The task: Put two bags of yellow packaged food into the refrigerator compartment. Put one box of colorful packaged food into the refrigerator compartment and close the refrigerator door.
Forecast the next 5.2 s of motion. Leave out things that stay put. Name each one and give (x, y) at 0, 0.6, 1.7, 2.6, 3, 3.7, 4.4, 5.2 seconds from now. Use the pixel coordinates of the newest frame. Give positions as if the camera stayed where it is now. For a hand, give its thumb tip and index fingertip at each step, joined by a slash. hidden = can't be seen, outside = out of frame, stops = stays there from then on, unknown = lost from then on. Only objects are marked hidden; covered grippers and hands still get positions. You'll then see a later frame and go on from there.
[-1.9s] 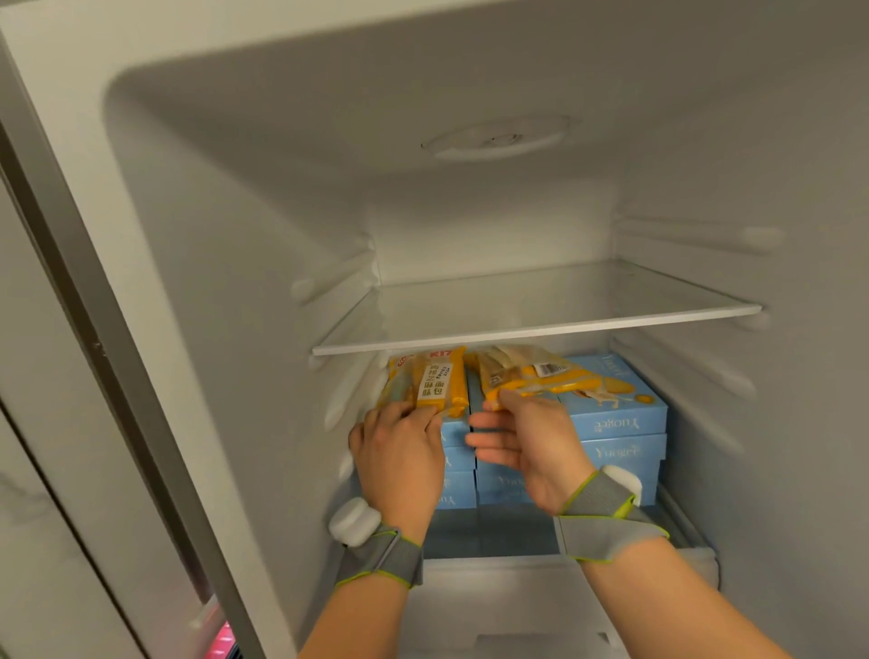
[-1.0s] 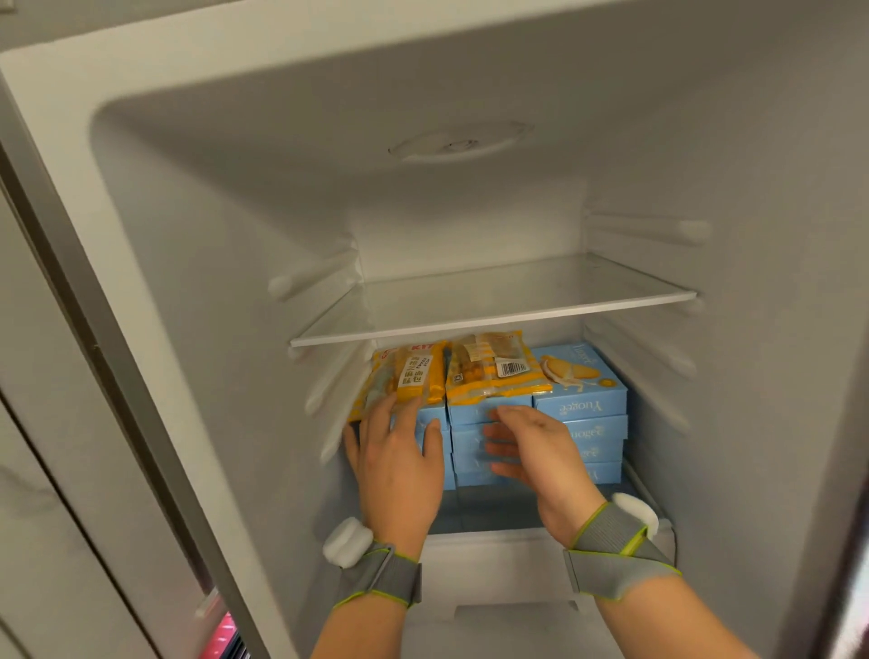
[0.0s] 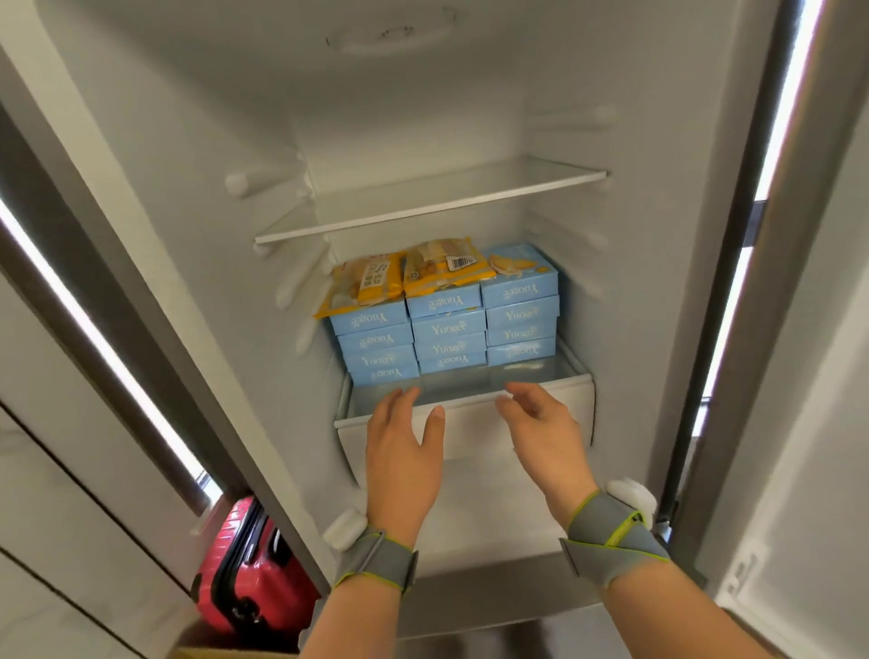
left hand: (435, 412)/(416, 390) (452, 578)/(447, 544) unknown
right hand: (503, 398)/(504, 383) (524, 595)/(536, 566) unknown

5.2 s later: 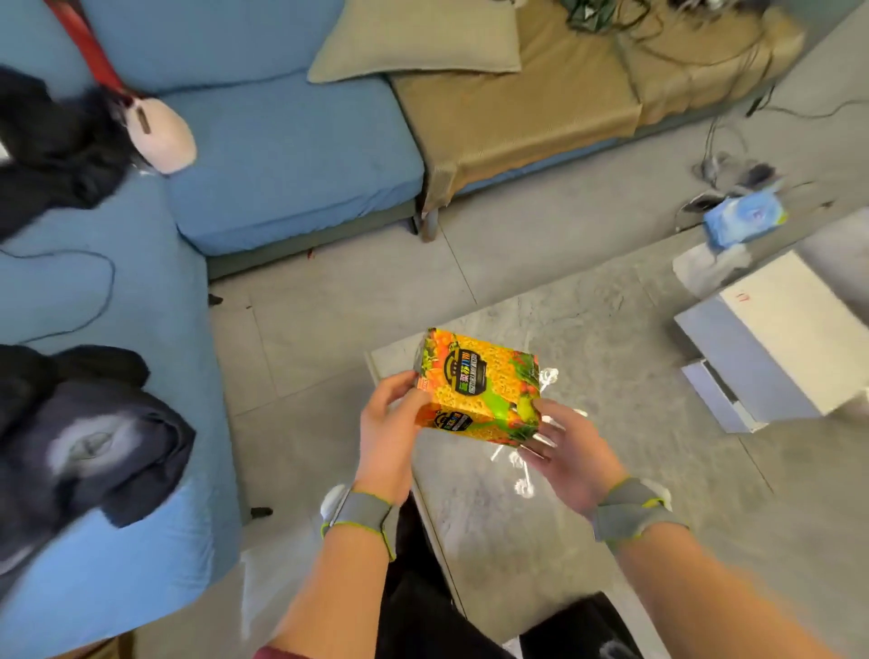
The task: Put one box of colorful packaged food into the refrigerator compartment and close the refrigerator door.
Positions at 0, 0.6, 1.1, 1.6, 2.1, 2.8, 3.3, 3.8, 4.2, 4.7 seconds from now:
colorful biscuit box: (478, 386) (488, 297) (652, 287) outside hidden hidden hidden hidden hidden hidden
left hand: (431, 395)/(425, 379) (408, 323)/(350, 284) (747, 429)/(624, 338) unknown
right hand: (533, 407)/(532, 404) (589, 297)/(564, 282) (867, 381)/(832, 353) unknown

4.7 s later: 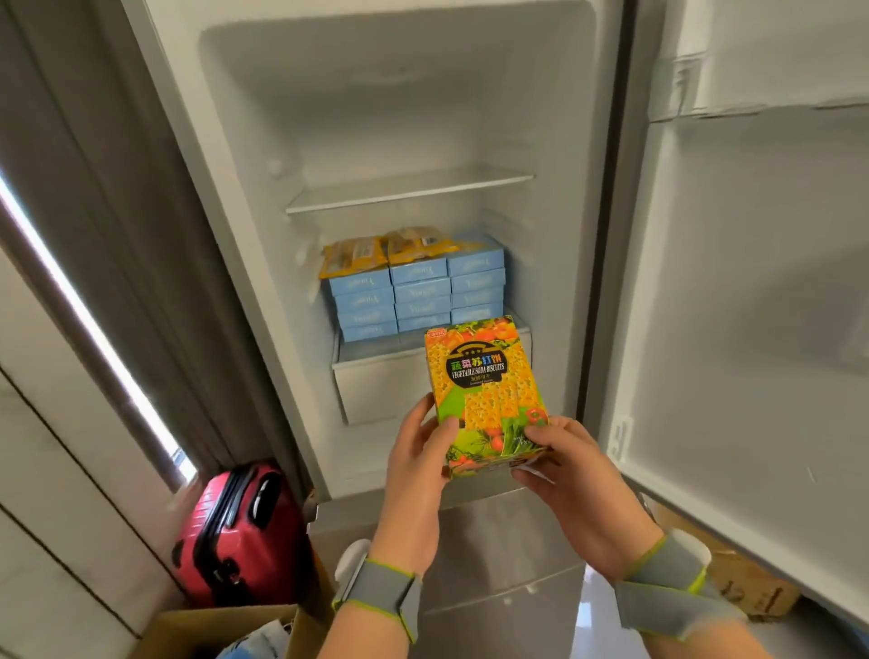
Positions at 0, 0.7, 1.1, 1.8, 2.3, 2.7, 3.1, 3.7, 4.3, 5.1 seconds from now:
colorful biscuit box: (485, 394) (489, 240) (483, 236) (484, 231) (475, 226) (473, 225) (473, 225) (473, 225) (473, 225) hidden
refrigerator door: (760, 299) (760, 299) (760, 299) (760, 299) (760, 299) (760, 299) (760, 299) (760, 299) (760, 299) (537, 295)
left hand: (460, 419)/(450, 391) (475, 246)/(459, 223) (472, 244)/(443, 220) (476, 233)/(459, 214) (475, 241)/(461, 218) (489, 302)/(473, 287) (532, 357)/(516, 339) (700, 430)/(683, 405) outside outside
right hand: (525, 437)/(538, 431) (513, 245)/(518, 254) (501, 238)/(503, 241) (500, 251)/(514, 239) (508, 256)/(518, 243) (528, 290)/(535, 275) (594, 356)/(593, 340) outside outside outside

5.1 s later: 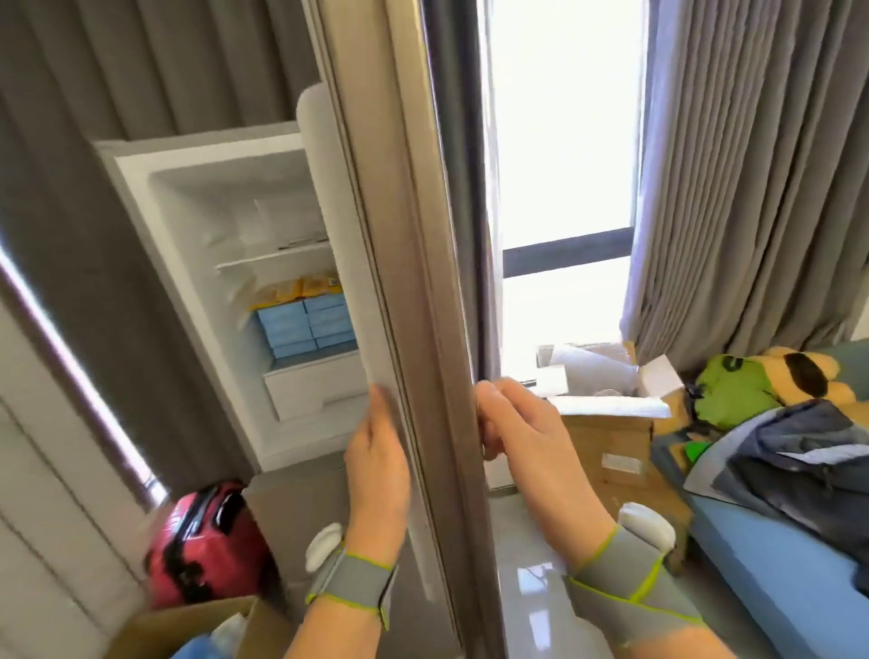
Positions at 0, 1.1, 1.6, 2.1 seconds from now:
refrigerator door: (407, 312) (336, 295) (352, 287) (356, 290)
left hand: (373, 381)/(403, 380) (128, 347)/(139, 352) (161, 331)/(166, 341) (167, 328)/(174, 334)
right hand: (478, 389)/(497, 435) (223, 357)/(228, 367) (245, 358)/(238, 348) (248, 355)/(241, 347)

